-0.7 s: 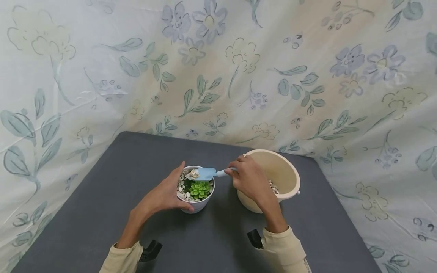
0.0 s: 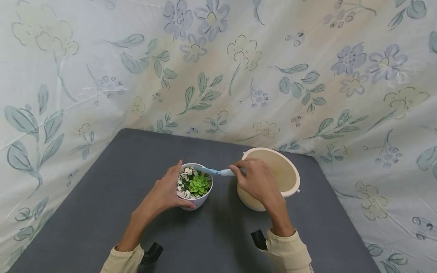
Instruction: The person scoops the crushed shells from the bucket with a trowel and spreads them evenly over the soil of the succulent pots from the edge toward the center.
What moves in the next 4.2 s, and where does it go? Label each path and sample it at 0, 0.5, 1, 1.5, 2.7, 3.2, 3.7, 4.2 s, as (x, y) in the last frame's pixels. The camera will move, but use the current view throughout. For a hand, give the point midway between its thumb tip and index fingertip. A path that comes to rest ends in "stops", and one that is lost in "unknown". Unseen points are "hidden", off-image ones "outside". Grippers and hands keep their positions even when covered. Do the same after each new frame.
light blue trowel: (214, 172) (214, 173) (217, 168) (274, 161) (266, 180) (276, 174) (269, 169) (247, 173)
left hand: (189, 183) (185, 184) (187, 183) (195, 183) (258, 181) (256, 181) (239, 179) (200, 173)
right hand: (233, 170) (231, 171) (235, 169) (296, 164) (282, 176) (297, 172) (292, 170) (270, 172)

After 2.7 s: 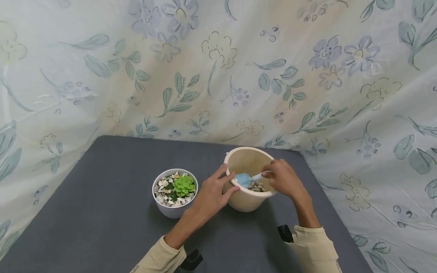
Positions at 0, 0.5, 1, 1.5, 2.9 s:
light blue trowel: (249, 180) (259, 172) (251, 169) (228, 174) (204, 160)
left hand: (239, 181) (237, 181) (219, 181) (178, 177) (168, 185)
right hand: (264, 175) (279, 169) (274, 167) (251, 171) (226, 157)

